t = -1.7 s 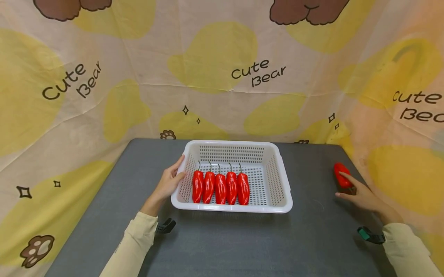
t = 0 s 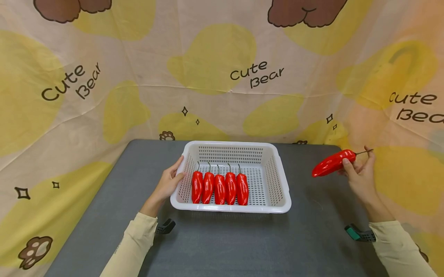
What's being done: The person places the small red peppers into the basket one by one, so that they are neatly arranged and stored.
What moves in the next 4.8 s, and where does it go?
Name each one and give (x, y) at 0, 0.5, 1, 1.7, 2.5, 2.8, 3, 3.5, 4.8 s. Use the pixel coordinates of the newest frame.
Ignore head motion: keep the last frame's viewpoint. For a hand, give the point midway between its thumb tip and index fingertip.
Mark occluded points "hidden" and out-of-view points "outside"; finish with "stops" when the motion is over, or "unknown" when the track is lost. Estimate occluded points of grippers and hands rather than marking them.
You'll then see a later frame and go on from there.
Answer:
small red pepper: (334, 162) (334, 168) (314, 168) (296, 167) (280, 170) (275, 171) (273, 171) (265, 171) (255, 177)
right hand: (352, 152) (339, 152) (315, 156) (294, 155) (276, 158) (271, 160) (269, 160) (260, 160) (249, 165)

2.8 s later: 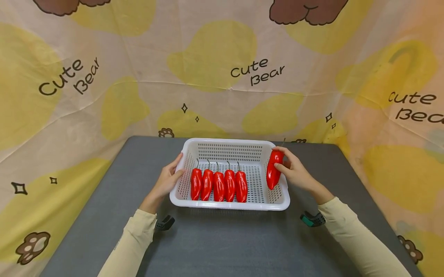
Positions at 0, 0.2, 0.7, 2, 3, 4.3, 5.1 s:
small red pepper: (274, 169) (272, 169) (264, 170) (254, 175) (255, 180) (252, 185) (252, 185)
right hand: (271, 158) (268, 158) (260, 158) (248, 163) (247, 170) (243, 180) (247, 175)

